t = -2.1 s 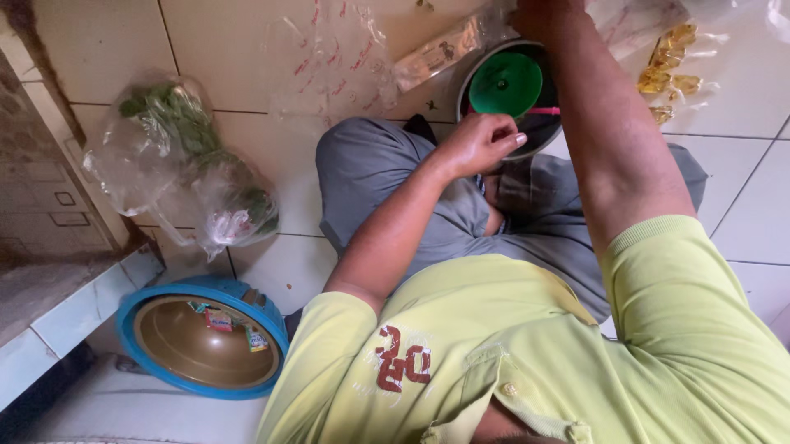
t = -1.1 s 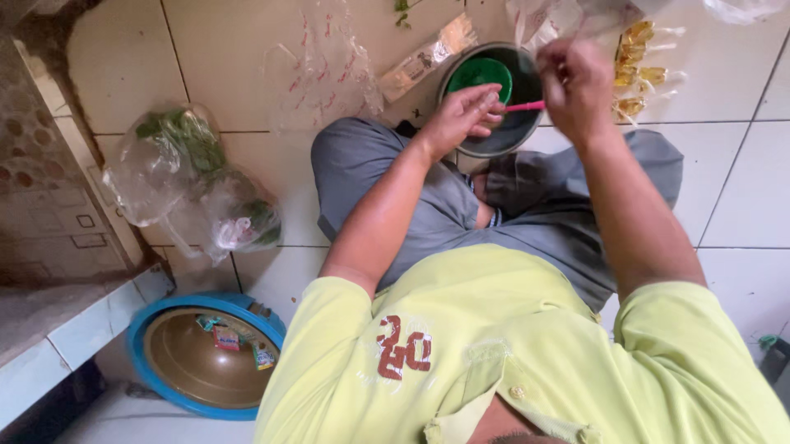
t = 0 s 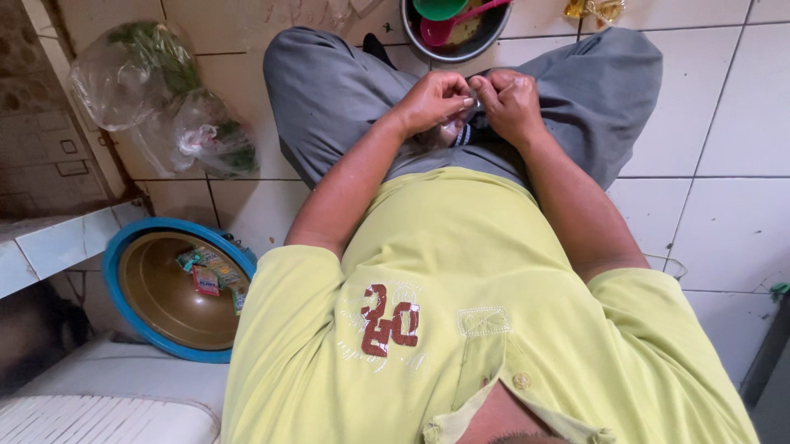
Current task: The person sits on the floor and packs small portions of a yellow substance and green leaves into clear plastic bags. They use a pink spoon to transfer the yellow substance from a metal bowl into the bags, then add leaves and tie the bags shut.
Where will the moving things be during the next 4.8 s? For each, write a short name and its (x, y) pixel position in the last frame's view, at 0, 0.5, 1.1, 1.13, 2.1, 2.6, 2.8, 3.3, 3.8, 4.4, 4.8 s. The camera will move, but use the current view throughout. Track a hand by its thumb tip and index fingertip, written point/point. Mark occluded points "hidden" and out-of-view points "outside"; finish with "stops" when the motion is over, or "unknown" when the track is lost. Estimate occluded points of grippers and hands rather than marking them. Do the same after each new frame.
small clear plastic bag: (473, 101) (479, 85) (479, 97) (479, 96) (465, 84) (461, 90) (463, 81) (457, 53) (458, 64) (476, 58) (466, 67)
left hand: (475, 101)/(470, 102) (473, 89)/(472, 95) (469, 97)/(469, 92) (469, 97)/(469, 93) (460, 83)/(460, 78) (456, 80)/(457, 75) (457, 80)/(458, 74) (469, 77)/(465, 60) (455, 65)/(454, 59) (472, 64)/(475, 61) (458, 59)/(461, 64)
right hand: (477, 77)/(487, 91) (500, 62)/(494, 80) (492, 82)/(484, 78) (491, 84)/(484, 79) (474, 88)/(473, 78) (467, 88)/(467, 77) (466, 77)/(467, 80) (469, 66)/(470, 62) (465, 74)/(464, 73) (481, 54)/(485, 53) (470, 70)/(466, 72)

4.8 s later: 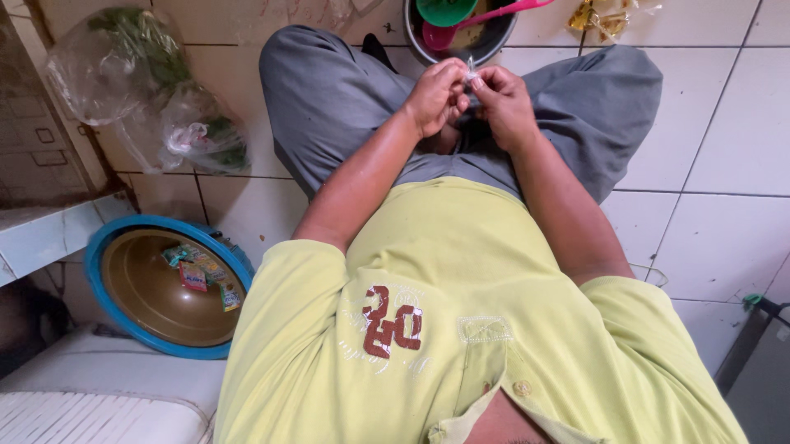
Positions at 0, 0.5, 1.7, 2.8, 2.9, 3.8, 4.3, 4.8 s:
small clear plastic bag: (472, 75) (472, 81) (463, 67) (484, 98) (484, 97) (491, 90) (488, 74) (483, 55)
left hand: (464, 67)/(466, 72) (478, 90)/(477, 64) (461, 71)/(456, 69) (478, 93)/(495, 60) (477, 94)/(489, 70) (486, 97)/(493, 71) (487, 99)/(488, 81) (485, 83)/(488, 59)
right hand: (475, 79)/(471, 81) (486, 78)/(477, 81) (469, 68)/(470, 65) (487, 90)/(498, 81) (485, 94)/(497, 84) (503, 100)/(501, 90) (486, 101)/(487, 94) (478, 94)/(481, 72)

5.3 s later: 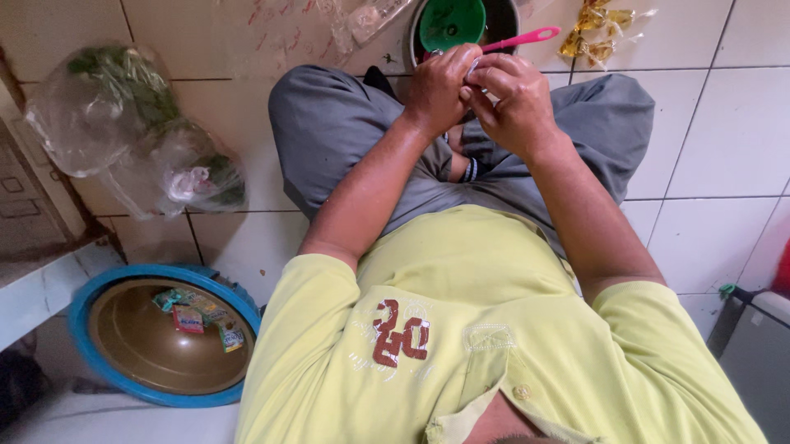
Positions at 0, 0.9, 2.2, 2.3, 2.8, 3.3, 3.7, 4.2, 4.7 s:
green plastic funnel: (452, 23) (452, 23) (525, 34) (502, 40) (482, 48) (486, 47) (473, 38) (406, 14) (433, 19)
pink plastic ladle: (500, 44) (500, 44) (500, 44) (500, 44) (500, 44) (500, 44) (500, 44) (479, 40) (508, 45)
small clear plastic bag: (474, 67) (410, 24) (442, 43) (445, 43) (449, 55) hidden hidden hidden hidden
left hand: (474, 77)/(479, 55) (440, 13)/(422, 16) (453, 38)/(442, 30) (455, 43)/(445, 34) (461, 57)/(452, 35) (449, 67)/(458, 37) (445, 60)/(449, 43) (428, 11)/(425, 21) (451, 18)/(439, 14)
right hand: (464, 90)/(473, 79) (481, 50)/(478, 39) (528, 78)/(535, 84) (517, 84)/(525, 88) (505, 84)/(509, 83) (509, 83)/(511, 82) (490, 74)/(491, 71) (517, 18)/(531, 14) (518, 70)/(520, 60)

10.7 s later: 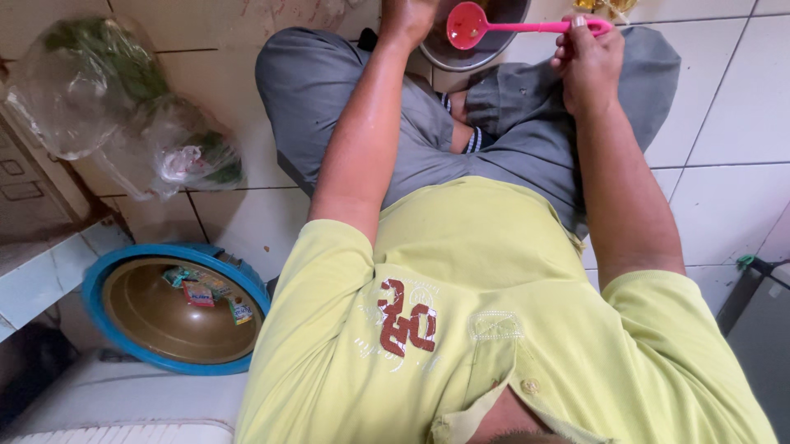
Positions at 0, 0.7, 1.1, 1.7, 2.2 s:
pink plastic ladle: (523, 27) outside outside outside (519, 44)
right hand: (580, 16)/(569, 20) outside outside (598, 43)/(596, 24) (548, 105)/(552, 93)

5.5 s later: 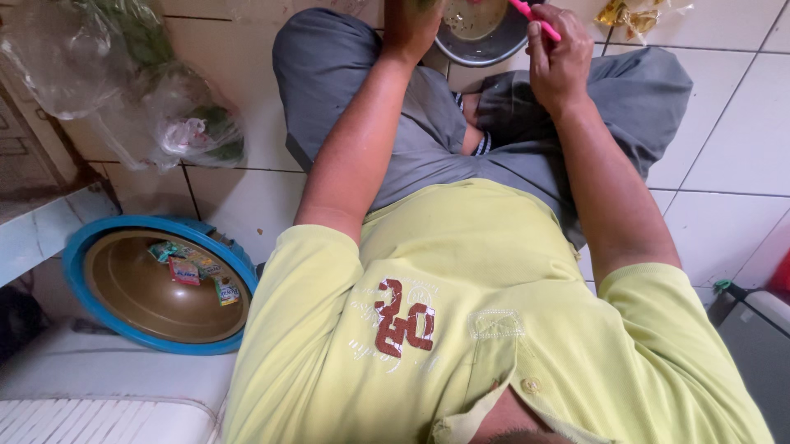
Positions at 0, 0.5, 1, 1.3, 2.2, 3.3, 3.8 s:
pink plastic ladle: (522, 9) (509, 27) (632, 4) outside outside (539, 13) (539, 13)
right hand: (533, 21)/(534, 11) (564, 20)/(552, 23) (739, 26)/(713, 25) (690, 28)/(683, 8) (694, 51)/(698, 26) (512, 113)/(595, 80) (501, 106)/(559, 59)

